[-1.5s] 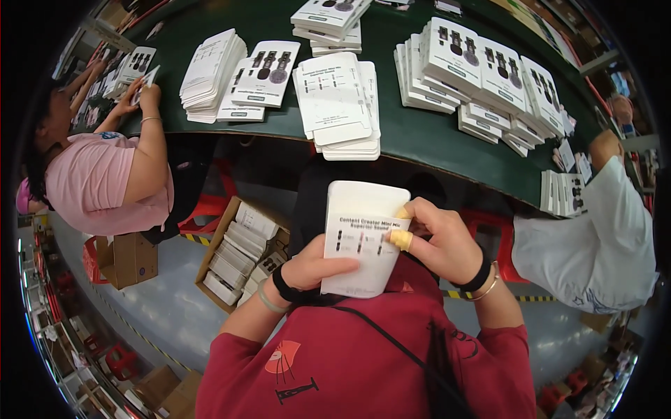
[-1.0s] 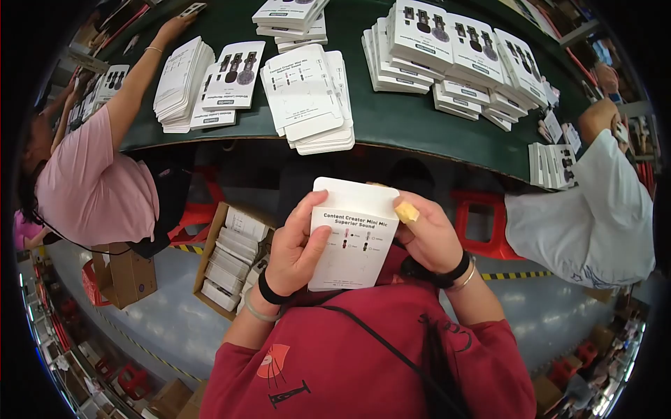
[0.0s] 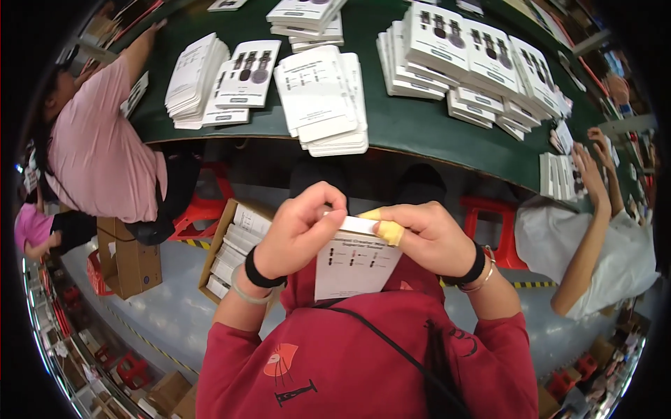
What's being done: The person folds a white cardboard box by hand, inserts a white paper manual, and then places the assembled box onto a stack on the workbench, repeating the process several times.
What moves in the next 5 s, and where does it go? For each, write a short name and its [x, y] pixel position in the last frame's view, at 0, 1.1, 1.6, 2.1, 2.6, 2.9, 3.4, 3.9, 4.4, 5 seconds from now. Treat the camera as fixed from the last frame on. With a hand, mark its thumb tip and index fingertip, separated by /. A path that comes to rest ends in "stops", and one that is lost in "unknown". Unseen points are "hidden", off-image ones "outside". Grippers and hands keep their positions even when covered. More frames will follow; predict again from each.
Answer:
white cardboard microphone box: [354, 257] [289, 147] [231, 72] [230, 83] [233, 77] stops
white cardboard microphone box: [316, 92] [316, 92] [316, 92] [316, 92] [316, 92] [315, 99] [328, 118] [353, 176] [354, 228] [364, 242]
left hand: [339, 218]/[340, 213] [231, 133]/[224, 116] [229, 123]/[225, 108] [211, 134]/[197, 120] [219, 135]/[203, 124] [294, 111]/[277, 110] [304, 112]/[293, 103] [336, 203]/[347, 172] [345, 260]/[372, 221] [337, 235]/[332, 204]
right hand: [379, 234]/[365, 222] [320, 159]/[305, 126] [238, 88]/[214, 72] [241, 111]/[224, 102] [250, 109]/[236, 100] [331, 134]/[321, 116] [375, 152]/[369, 130] [365, 163]/[372, 150] [381, 220]/[385, 209] [405, 210]/[389, 188]

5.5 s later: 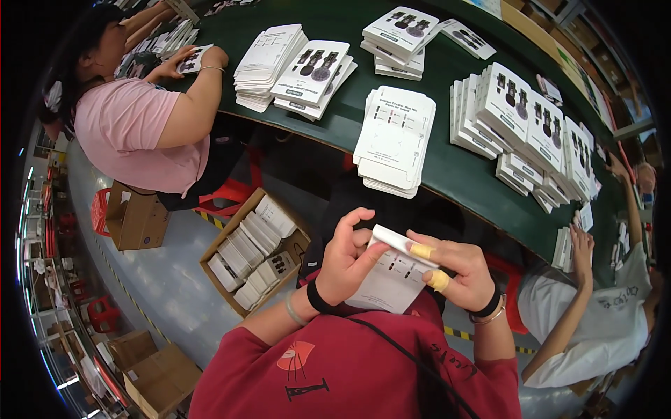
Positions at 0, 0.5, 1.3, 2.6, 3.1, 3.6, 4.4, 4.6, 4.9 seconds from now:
white cardboard microphone box: [390, 272] [386, 273] [365, 271] [309, 54] stops
white cardboard microphone box: [395, 133] [395, 133] [395, 133] [387, 122] [410, 213] [397, 259] [402, 260] [397, 262] [397, 266]
left hand: [384, 248]/[382, 221] [384, 238]/[388, 230] [363, 245]/[368, 221] [370, 121]/[359, 113] [387, 228]/[394, 209] [393, 280]/[416, 257] [383, 244]/[392, 222] [382, 246]/[389, 229] [384, 239]/[387, 209]
right hand: [425, 261]/[415, 239] [421, 252]/[410, 236] [422, 265]/[413, 245] [415, 240]/[402, 229] [437, 210]/[448, 193] [430, 263]/[440, 250] [444, 233]/[426, 210] [434, 239]/[421, 219] [425, 258]/[414, 239]

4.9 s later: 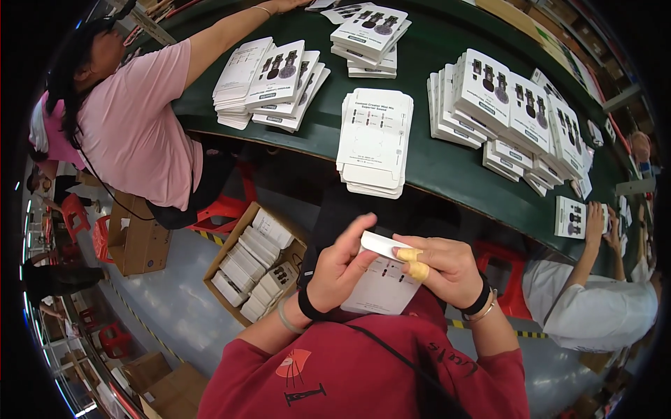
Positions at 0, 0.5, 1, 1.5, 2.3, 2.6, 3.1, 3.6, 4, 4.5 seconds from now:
white cardboard microphone box: [383, 274] [381, 281] [371, 284] [269, 45] [278, 72] stops
white cardboard microphone box: [374, 135] [374, 135] [374, 135] [374, 135] [366, 136] [398, 168] [386, 266] [395, 266] [395, 261] [398, 272]
left hand: [368, 249]/[368, 220] [379, 247]/[382, 237] [373, 258]/[365, 251] [250, 87]/[241, 66] [348, 131]/[336, 122] [358, 172]/[361, 166] [382, 290]/[407, 256] [388, 292]/[421, 264] [383, 268]/[390, 240] [375, 258]/[382, 233]
right hand: [409, 265]/[396, 247] [407, 263]/[398, 250] [399, 273]/[393, 264] [415, 256]/[404, 242] [402, 239]/[391, 227] [428, 182]/[429, 163] [409, 260]/[419, 245] [428, 267]/[440, 257] [424, 264]/[429, 254] [437, 244]/[413, 228]

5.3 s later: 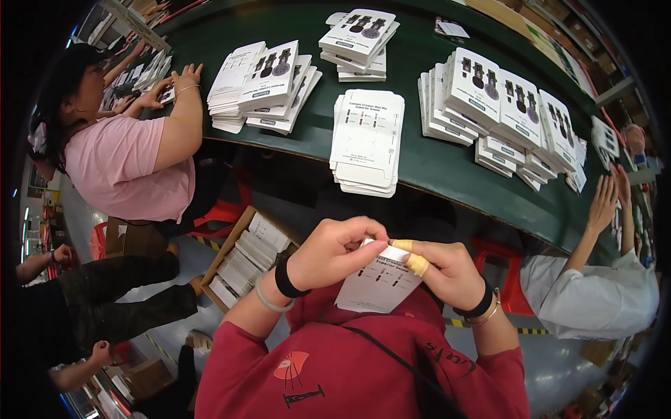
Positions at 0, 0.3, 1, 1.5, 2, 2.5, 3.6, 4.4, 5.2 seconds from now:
white cardboard microphone box: [380, 278] [380, 279] [341, 232] [269, 69] stops
white cardboard microphone box: [367, 135] [367, 135] [367, 135] [367, 135] [367, 135] [366, 146] [397, 268] [397, 266] [395, 285]
left hand: [375, 249]/[382, 234] [376, 244]/[372, 242] [298, 227]/[296, 197] [255, 97]/[248, 83] [285, 132]/[276, 115] [349, 148]/[336, 135] [383, 293]/[419, 260] [385, 267]/[392, 241] [378, 263]/[381, 244]
right hand: [405, 261]/[394, 245] [406, 255]/[394, 247] [410, 266]/[400, 241] [390, 275]/[376, 260] [388, 208]/[376, 191] [388, 168]/[398, 142] [414, 257]/[425, 243] [425, 272]/[429, 258] [420, 276]/[409, 249]

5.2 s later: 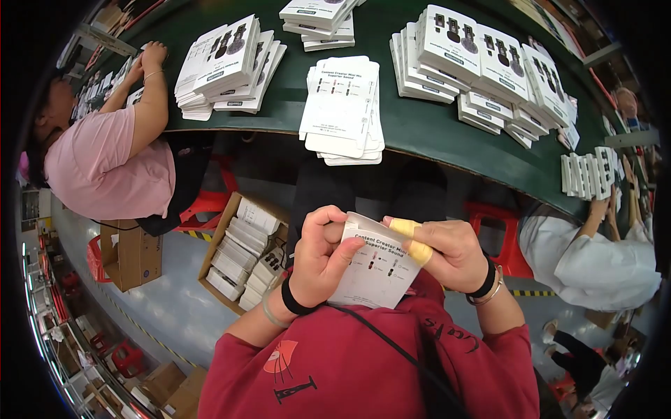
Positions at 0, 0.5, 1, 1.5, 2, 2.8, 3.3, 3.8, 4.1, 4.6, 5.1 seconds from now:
white cardboard microphone box: [377, 264] [374, 271] [375, 270] [378, 252] [313, 70] outside stops
white cardboard microphone box: [340, 105] [340, 105] [340, 105] [340, 105] [340, 105] [340, 105] [323, 104] [356, 180] [364, 236] [378, 240] [377, 243]
left hand: [357, 240]/[358, 219] [360, 236]/[366, 220] [369, 239]/[356, 235] [348, 223]/[341, 198] [239, 79]/[254, 63] [307, 93]/[295, 78] [310, 99]/[300, 93] [336, 205]/[358, 171] [346, 268]/[396, 224] [366, 252]/[376, 225] [350, 229]/[352, 200]
right hand: [405, 252]/[389, 222] [402, 252]/[388, 232] [411, 247]/[403, 236] [430, 240]/[414, 214] [358, 106]/[332, 89] [332, 15]/[317, 2] [338, 65]/[336, 50] [378, 159]/[393, 147] [391, 228]/[402, 206] [412, 243]/[415, 227] [428, 208]/[404, 187]

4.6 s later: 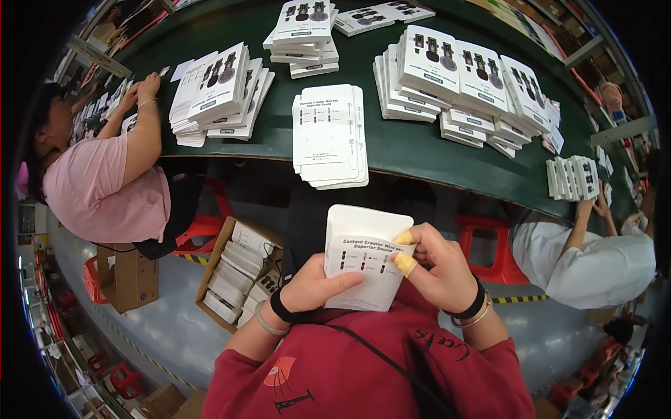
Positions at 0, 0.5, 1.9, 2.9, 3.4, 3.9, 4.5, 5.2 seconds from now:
white cardboard microphone box: [366, 260] [366, 263] [358, 273] [364, 4] [355, 6] [269, 123] [198, 70] [200, 79]
left hand: [354, 272]/[363, 246] [337, 251]/[337, 224] [349, 247]/[337, 246] [278, 192]/[283, 175] [279, 200]/[285, 187] [257, 188]/[277, 169] [171, 80]/[181, 80] [171, 91]/[180, 91]
right hand: [396, 261]/[398, 246] [409, 228]/[386, 208] [382, 257]/[380, 252] outside outside [358, 144]/[324, 119] [346, 219]/[324, 200] [358, 211]/[347, 192]

